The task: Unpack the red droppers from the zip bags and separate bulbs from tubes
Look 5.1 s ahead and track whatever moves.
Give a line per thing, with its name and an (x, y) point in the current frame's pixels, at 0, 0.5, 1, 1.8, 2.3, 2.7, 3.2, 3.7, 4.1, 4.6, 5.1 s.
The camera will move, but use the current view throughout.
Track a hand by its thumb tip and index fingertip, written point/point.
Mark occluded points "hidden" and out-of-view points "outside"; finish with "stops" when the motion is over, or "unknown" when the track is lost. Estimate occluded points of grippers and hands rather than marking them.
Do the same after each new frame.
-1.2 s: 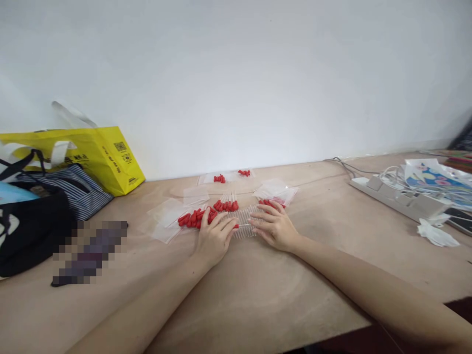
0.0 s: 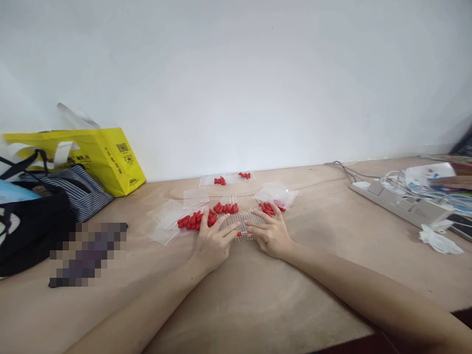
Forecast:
red rubber dropper bulb: (238, 234) (228, 229) (186, 229) hidden hidden hidden hidden hidden hidden hidden hidden
clear glass dropper tube: (247, 233) (255, 213) (261, 218) hidden hidden hidden hidden hidden hidden hidden hidden
red rubber dropper bulb: hidden hidden hidden (272, 205) (271, 202) (255, 208) (226, 227) (233, 229) (233, 233) (201, 216) (179, 217)
clear glass dropper tube: hidden hidden hidden (264, 198) (261, 198) (248, 199) (239, 218) (244, 228) (243, 232) (259, 203) (258, 215)
left hand: (230, 235)/(241, 234) (224, 229)/(229, 225) (194, 231)/(190, 231) (221, 235)/(223, 235) (223, 236)/(225, 239) (226, 231)/(228, 233) (231, 227)/(228, 229) (233, 230)/(235, 228) (227, 231)/(235, 233) (204, 216)/(206, 211) (184, 218)/(179, 218)
right hand: (252, 232)/(244, 234) (261, 216)/(257, 214) (268, 215)/(261, 213) (277, 204)/(275, 202) (272, 202)/(275, 206) (256, 211)/(260, 215) (243, 230)/(243, 227) (246, 228)/(242, 229) (247, 229)/(243, 233) (268, 211)/(260, 203) (264, 219)/(255, 220)

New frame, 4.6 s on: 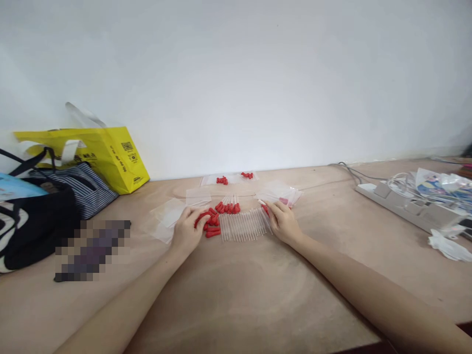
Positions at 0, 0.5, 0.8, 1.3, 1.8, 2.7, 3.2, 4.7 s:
red rubber dropper bulb: (203, 215) (182, 215) (177, 219) hidden hidden hidden hidden hidden
clear glass dropper tube: (262, 204) (261, 216) (259, 223) hidden hidden hidden hidden hidden
red rubber dropper bulb: (237, 209) (237, 209) (237, 209) (236, 208) (237, 208) (234, 234) (238, 236) (196, 213)
clear glass dropper tube: (237, 200) (237, 200) (237, 200) (236, 199) (233, 199) (243, 233) (246, 237) (258, 215)
left hand: (206, 215)/(208, 210) (186, 216)/(181, 216) (186, 214)/(185, 216) (217, 226)/(218, 228) (220, 226)/(223, 226) (235, 233)/(233, 234) (237, 235)/(239, 236) (198, 216)/(195, 214)
right hand: (270, 212)/(262, 204) (266, 220)/(257, 221) (259, 219)/(257, 221) (231, 208)/(240, 209) (235, 208)/(240, 213) (249, 235)/(241, 227) (251, 233)/(246, 236) (263, 222)/(256, 225)

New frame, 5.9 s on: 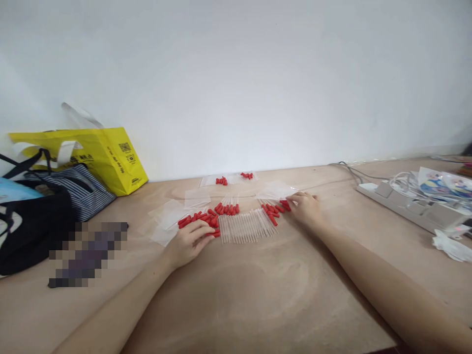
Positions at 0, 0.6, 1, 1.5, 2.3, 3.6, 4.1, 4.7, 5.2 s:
red rubber dropper bulb: (285, 204) (285, 201) (272, 200) (227, 226) (234, 233) (212, 220) (183, 229) (182, 230) hidden
clear glass dropper tube: hidden (274, 196) (263, 193) (241, 229) (243, 233) (250, 225) (260, 204) (261, 204) hidden
left hand: (210, 236)/(215, 233) (217, 238)/(221, 239) (226, 231)/(229, 232) (231, 228)/(230, 230) (232, 231)/(235, 232) (215, 228)/(221, 230) (191, 232)/(185, 234) (190, 233)/(185, 236) (216, 241)/(215, 243)
right hand: (292, 201)/(286, 201) (286, 204)/(289, 203) (273, 204)/(276, 206) (243, 234)/(244, 232) (246, 232)/(243, 233) (253, 229)/(252, 230) (268, 215)/(258, 208) (269, 214)/(266, 215) (281, 210)/(279, 212)

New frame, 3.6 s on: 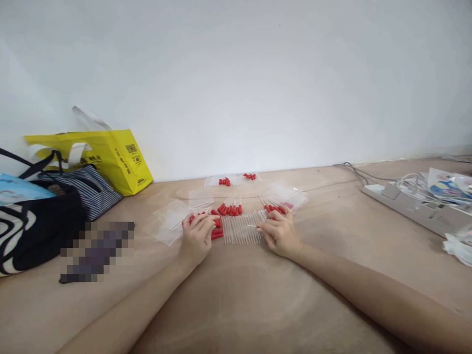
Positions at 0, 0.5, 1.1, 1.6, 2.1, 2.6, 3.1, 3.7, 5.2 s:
red rubber dropper bulb: (216, 220) (187, 229) (187, 230) hidden hidden hidden hidden hidden hidden
clear glass dropper tube: (254, 226) (264, 205) (264, 205) hidden hidden hidden hidden hidden hidden
red rubber dropper bulb: hidden hidden hidden (283, 208) (281, 208) (261, 217) (235, 229) (240, 235) (196, 221)
clear glass dropper tube: hidden hidden hidden (274, 201) (272, 202) (262, 211) (249, 223) (249, 234) (261, 214)
left hand: (219, 229)/(225, 231) (196, 232)/(190, 234) (194, 233)/(190, 236) (220, 241)/(219, 243) (224, 242)/(224, 246) (245, 223)/(246, 223) (239, 229)/(238, 229) (236, 234)/(240, 235) (203, 218)/(201, 216)
right hand: (257, 230)/(255, 231) (272, 217)/(262, 209) (273, 215)/(269, 217) (285, 212)/(283, 213) (281, 209)/(283, 213) unknown

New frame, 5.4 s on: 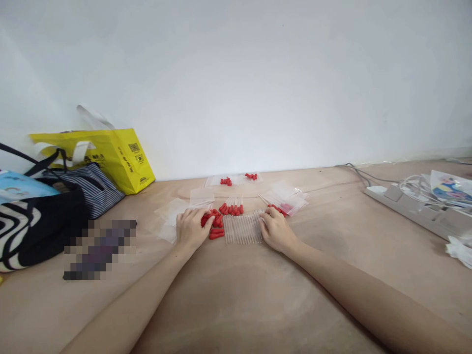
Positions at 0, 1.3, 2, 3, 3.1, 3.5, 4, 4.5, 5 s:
red rubber dropper bulb: hidden (278, 208) (276, 207) (249, 209) (247, 211) (231, 224) (235, 229) (239, 231) (222, 220)
clear glass dropper tube: hidden (268, 201) (267, 199) (239, 200) (239, 198) (249, 215) (247, 226) (247, 231) (254, 220)
left hand: (212, 217)/(210, 215) (219, 231)/(220, 223) (219, 230)/(221, 225) (246, 213)/(247, 218) (247, 209)/(248, 217) (235, 225)/(229, 226) (238, 229)/(233, 229) (237, 231)/(238, 231) (223, 226)/(227, 228)
right hand: (262, 221)/(260, 222) (281, 204)/(281, 210) (274, 208)/(279, 211) (252, 204)/(255, 205) unknown

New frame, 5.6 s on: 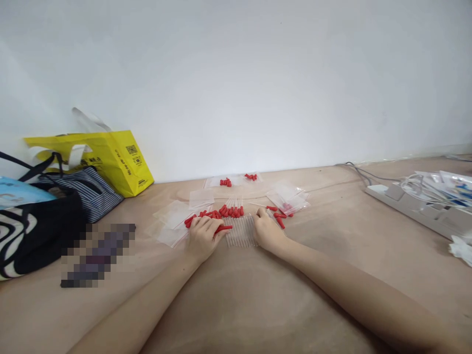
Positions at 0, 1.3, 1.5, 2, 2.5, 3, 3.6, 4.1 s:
red rubber dropper bulb: hidden (272, 208) (272, 208) (271, 201) (250, 233) (249, 234) (251, 232) (278, 206)
clear glass dropper tube: hidden hidden hidden (262, 203) (240, 235) (239, 235) (241, 234) (232, 213)
left hand: (229, 229)/(224, 227) (271, 251)/(274, 232) (271, 241)/(273, 229) (263, 232)/(266, 226) (237, 235)/(242, 232) (234, 232)/(236, 236) (233, 232)/(235, 236) (228, 220)/(233, 221)
right hand: (259, 226)/(254, 225) (288, 219)/(287, 218) (282, 209)/(282, 210) (271, 205)/(271, 204) (253, 235)/(249, 232) (252, 235)/(247, 234) (255, 232)/(254, 233) (277, 208)/(275, 208)

